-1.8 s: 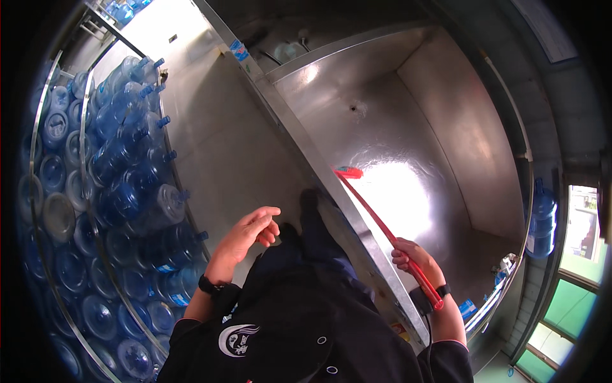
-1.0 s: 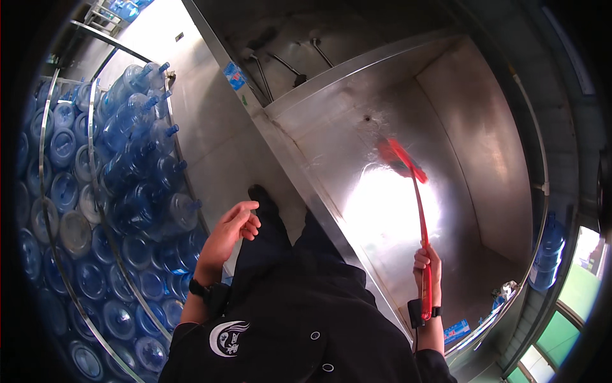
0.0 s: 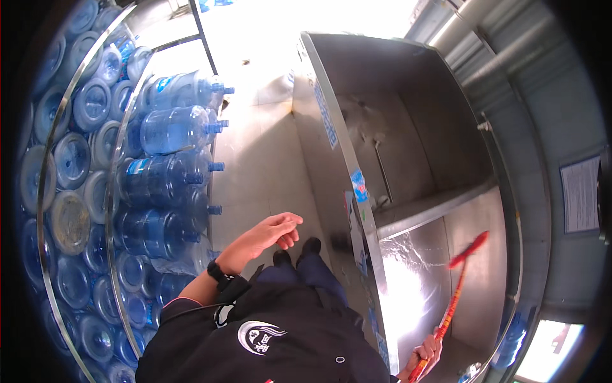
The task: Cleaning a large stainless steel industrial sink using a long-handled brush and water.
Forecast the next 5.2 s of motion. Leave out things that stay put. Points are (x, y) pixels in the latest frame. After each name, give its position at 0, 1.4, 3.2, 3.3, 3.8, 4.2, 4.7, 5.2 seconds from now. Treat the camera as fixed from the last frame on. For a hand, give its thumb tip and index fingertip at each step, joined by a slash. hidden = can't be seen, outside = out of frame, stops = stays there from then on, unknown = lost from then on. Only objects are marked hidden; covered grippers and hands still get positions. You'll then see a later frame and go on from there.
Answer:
red long-handled brush: (453, 302) (372, 4) (273, 4) (274, 10) outside outside (277, 44) (288, 89)
left hand: (293, 221)/(301, 224) (203, 63)/(208, 66) (207, 32)/(211, 35) (208, 29)/(211, 33) (225, 17)/(227, 22) (236, 10)/(239, 14) (239, 8)/(242, 12) (248, 9)/(251, 14)
right hand: (446, 342)/(445, 328) (350, 23)/(364, 24) (293, 3)/(294, 3) (289, 9)/(292, 9) outside outside (280, 45)/(281, 47) (297, 94)/(290, 101)

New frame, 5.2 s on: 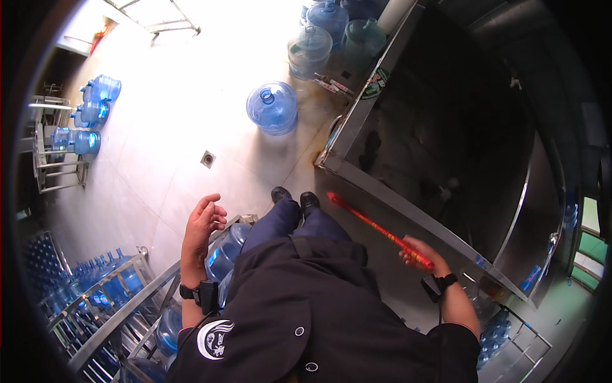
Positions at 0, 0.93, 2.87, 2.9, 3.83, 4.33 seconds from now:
left hand: (211, 202)/(219, 196) (198, 187)/(205, 180) (74, 169)/(78, 163) (71, 174)/(75, 167) (68, 194)/(69, 189) (68, 208)/(69, 203)
right hand: (404, 240)/(400, 249) (368, 242)/(361, 241) (49, 234)/(50, 241) (46, 239)/(47, 245) unknown

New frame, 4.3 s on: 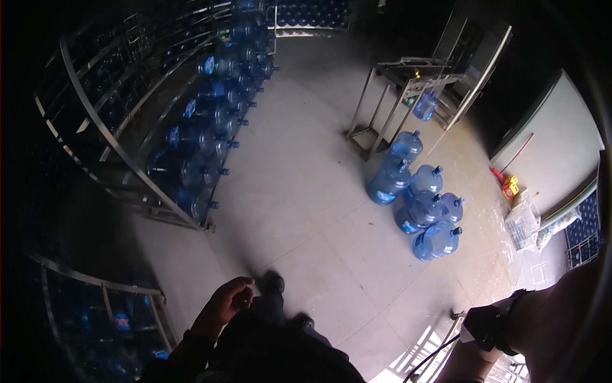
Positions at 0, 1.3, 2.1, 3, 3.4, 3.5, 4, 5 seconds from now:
empty steel rack cart: (459, 354) (459, 354) (459, 354) (459, 354) (459, 354) (459, 354) (532, 337) (531, 331)
left hand: (240, 284)/(250, 284) (403, 222)/(407, 226) (438, 176)/(440, 179) (447, 167)/(448, 172) (475, 198)/(475, 203) (481, 205)/(481, 209) (479, 209)/(478, 212) (522, 238)/(520, 243)

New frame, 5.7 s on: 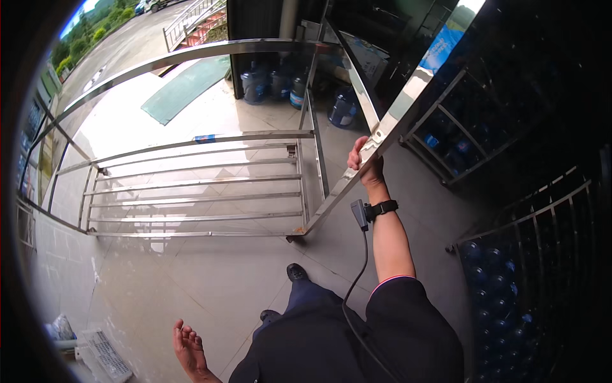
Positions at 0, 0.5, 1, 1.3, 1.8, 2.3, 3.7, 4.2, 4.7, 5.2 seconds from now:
empty steel rack cart: (206, 153) (255, 134) (286, 112) stops
steel rack cart loaded with blue water jugs: (459, 129) (459, 129) (459, 129) (459, 129) (459, 129) (459, 129) (459, 129) (484, 131) (487, 131) (491, 131)
left hand: (176, 329)/(179, 320) (185, 237)/(192, 233) (246, 150)/(253, 154) (314, 164)/(318, 169) (435, 222)/(434, 227) (456, 193)/(456, 196) (496, 99)/(495, 96) (498, 101)/(497, 99) (498, 100)/(497, 99) (501, 107)/(499, 106)
right hand: (373, 136)/(360, 144) (395, 107)/(388, 111) (398, 176)/(394, 178) (382, 296)/(379, 297) (400, 343)/(396, 343) (439, 307)/(434, 307) (511, 165)/(515, 165) (508, 149)/(513, 153) (510, 149)/(514, 154) (498, 171)/(506, 176)

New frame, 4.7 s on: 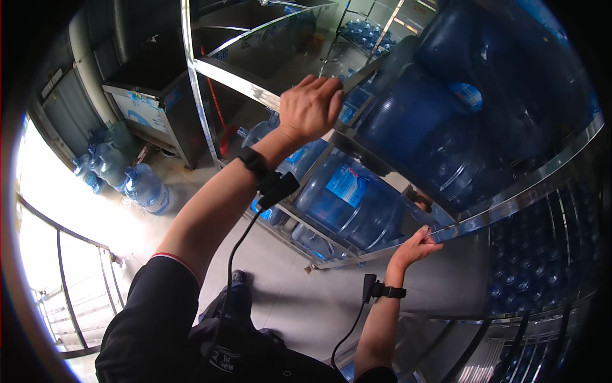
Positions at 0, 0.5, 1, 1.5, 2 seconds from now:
steel rack cart loaded with blue water jugs: (392, 148) (391, 154) (407, 157) (400, 138) (360, 132)
left hand: (337, 93)/(335, 91) (365, 113)/(358, 111) (388, 135)/(382, 131) (383, 151)/(383, 142) (208, 161)/(210, 159)
right hand: (425, 227)/(440, 234) (374, 292)/(403, 297) (270, 358)/(281, 364) (327, 292)/(341, 287) (257, 209)/(262, 200)

